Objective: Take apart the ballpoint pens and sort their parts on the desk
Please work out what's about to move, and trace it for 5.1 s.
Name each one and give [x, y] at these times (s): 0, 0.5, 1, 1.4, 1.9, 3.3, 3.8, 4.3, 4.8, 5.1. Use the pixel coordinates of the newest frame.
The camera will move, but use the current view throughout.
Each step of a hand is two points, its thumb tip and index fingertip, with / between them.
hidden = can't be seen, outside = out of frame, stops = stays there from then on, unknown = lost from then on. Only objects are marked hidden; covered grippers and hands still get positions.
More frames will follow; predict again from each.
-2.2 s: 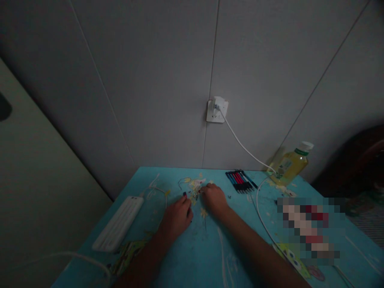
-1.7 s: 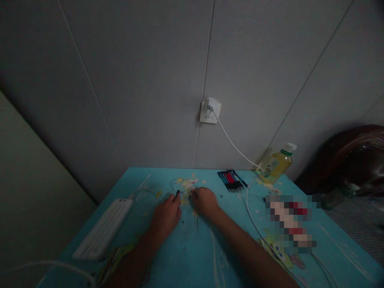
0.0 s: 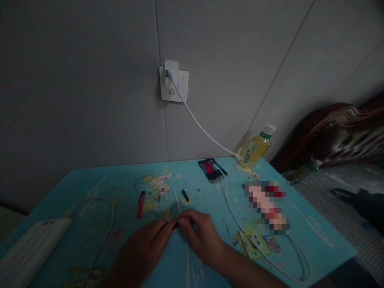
blue pen barrel: [172, 226] [169, 230] [165, 232] [164, 231] [165, 227] [158, 233] [159, 232] [162, 232] [155, 227] [166, 229]
black pen grip: [177, 225] [177, 227] [177, 225] [176, 225] [175, 221] [181, 217] [181, 218] [181, 219] [174, 216] [176, 224]
left hand: [168, 233]/[176, 222] [170, 235]/[175, 225] [171, 234]/[176, 225] [171, 232]/[176, 221] [169, 230]/[174, 220] [169, 230]/[173, 222] [171, 229]/[172, 225] [171, 229]/[173, 224] [168, 225]/[171, 221] [171, 230]/[174, 227]
right hand: [183, 220]/[179, 227] [182, 229]/[176, 231] [181, 227]/[175, 227] [181, 228]/[176, 225] [189, 215]/[184, 215] [162, 178]/[162, 179] [155, 178]/[155, 177] [161, 175]/[157, 174] [172, 213]/[171, 219] [178, 219]/[182, 231]

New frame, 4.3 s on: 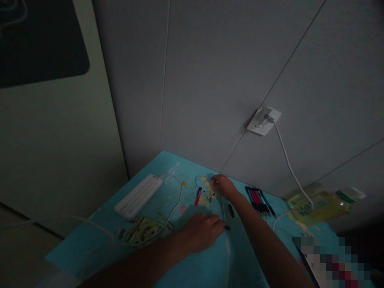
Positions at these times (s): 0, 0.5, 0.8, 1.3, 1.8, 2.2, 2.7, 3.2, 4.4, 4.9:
blue pen barrel: [223, 226] [218, 220] [220, 228] [217, 224] [218, 225] [220, 226] [223, 225] [222, 222] hidden hidden
black pen grip: [227, 228] [224, 221] [226, 229] [224, 225] [229, 228] [228, 227] [230, 227] [229, 224] [238, 208] [239, 209]
left hand: [223, 230]/[222, 227] [221, 225]/[221, 223] [221, 231]/[222, 230] [220, 232]/[220, 226] [219, 232]/[222, 228] [222, 229]/[224, 227] [219, 228]/[223, 223] [216, 226]/[224, 221] [212, 224]/[221, 221] [208, 220]/[220, 214]
right hand: [216, 182]/[212, 179] [230, 217]/[224, 222] [230, 226]/[228, 239] [229, 229]/[226, 230] [229, 232]/[228, 229] [229, 232]/[223, 228] [232, 228]/[227, 223] [233, 228]/[229, 225] [238, 213]/[236, 209] [229, 220]/[226, 220]

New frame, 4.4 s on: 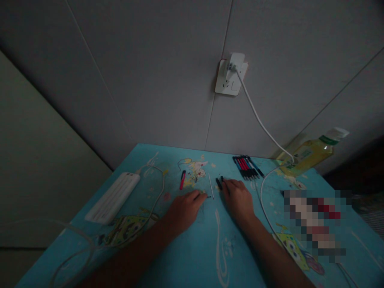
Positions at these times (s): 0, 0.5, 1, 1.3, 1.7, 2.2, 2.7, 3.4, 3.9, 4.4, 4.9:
blue pen barrel: hidden hidden hidden hidden hidden hidden hidden hidden hidden [191, 195] [211, 193]
white ink refill: [209, 197] [208, 192] hidden hidden hidden [210, 187] [215, 183] [211, 184] stops
left hand: [198, 203]/[208, 197] [195, 200]/[206, 191] [184, 188]/[191, 179] [199, 197]/[200, 197] [202, 200]/[201, 201] [199, 193]/[198, 190] [200, 197]/[199, 196] [202, 199]/[201, 199] [202, 199]/[205, 195] [200, 193]/[201, 188] [212, 206]/[212, 204]
right hand: [224, 185]/[222, 182] [214, 195]/[211, 195] [202, 181]/[204, 184] [207, 199]/[203, 193] [207, 202]/[205, 200] [228, 187]/[226, 186] [222, 192]/[225, 195] [220, 195]/[217, 192] [214, 195]/[212, 193] [205, 207]/[202, 195] [214, 194]/[214, 197]

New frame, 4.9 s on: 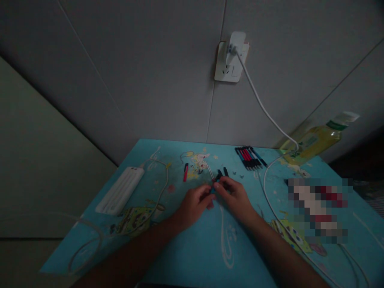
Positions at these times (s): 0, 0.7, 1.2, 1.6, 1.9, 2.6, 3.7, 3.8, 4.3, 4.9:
blue pen barrel: [214, 183] [211, 181] [178, 167] [179, 167] [179, 168] [180, 168] stops
left hand: [215, 195]/[216, 194] [211, 191]/[211, 187] [182, 176]/[181, 166] [186, 176]/[185, 174] [188, 176]/[187, 169] [188, 176]/[190, 173] [181, 174]/[185, 171] [180, 174]/[185, 173] [182, 173]/[185, 172] [184, 173]/[185, 176]
right hand: [217, 184]/[217, 187] [217, 185]/[212, 182] [207, 181]/[205, 175] [198, 174]/[197, 173] [200, 174]/[197, 171] [200, 174]/[197, 173] [188, 184]/[187, 180] [188, 184]/[186, 180] [188, 183]/[188, 180] [187, 183]/[184, 178]

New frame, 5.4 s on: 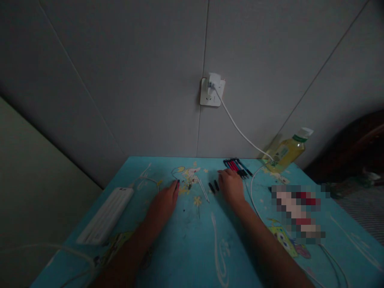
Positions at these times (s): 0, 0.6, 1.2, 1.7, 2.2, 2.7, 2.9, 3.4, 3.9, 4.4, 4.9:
white ink refill: [205, 191] [205, 191] [201, 184] [202, 184] [205, 185] [206, 187] [206, 187] [205, 192] stops
left hand: [178, 189]/[178, 182] [180, 191]/[180, 184] [209, 206]/[212, 197] [210, 204]/[214, 198] [207, 203]/[212, 199] [205, 203]/[211, 198] [205, 204]/[210, 200] [207, 206]/[212, 200] [193, 194]/[193, 186] [196, 195]/[194, 191] [195, 195]/[193, 192]
right hand: [221, 177]/[218, 173] [222, 187]/[221, 180] [217, 190]/[213, 186] [217, 189]/[216, 188] [211, 195]/[208, 186] [211, 192]/[211, 189] [214, 191]/[213, 187] [216, 189]/[214, 182] [239, 181]/[237, 177] stops

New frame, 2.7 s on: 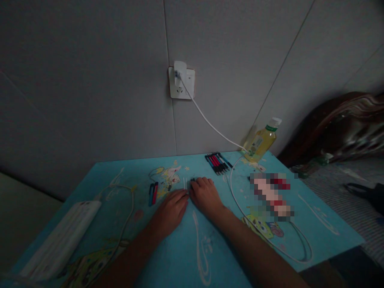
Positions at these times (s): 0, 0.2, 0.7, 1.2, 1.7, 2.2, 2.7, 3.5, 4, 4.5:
blue ballpoint pen: [211, 165] [211, 165] [211, 165] [211, 164] [210, 164] [210, 168] [205, 169] [183, 213] [188, 221] [188, 221]
left hand: [186, 203]/[192, 196] [186, 203]/[192, 199] [187, 206]/[193, 199] [171, 195]/[171, 187] [172, 197]/[171, 192] [172, 197]/[170, 194] [187, 215]/[187, 213] [180, 221]/[181, 219] [184, 228]/[183, 231] [185, 228]/[183, 231]
right hand: [192, 190]/[192, 186] [195, 188]/[194, 185] [197, 186]/[195, 179] [220, 175]/[218, 171] [218, 174]/[218, 171] [219, 173]/[219, 171] [215, 173]/[214, 170] [190, 208]/[184, 208] [196, 209]/[183, 201] [198, 207]/[186, 199]

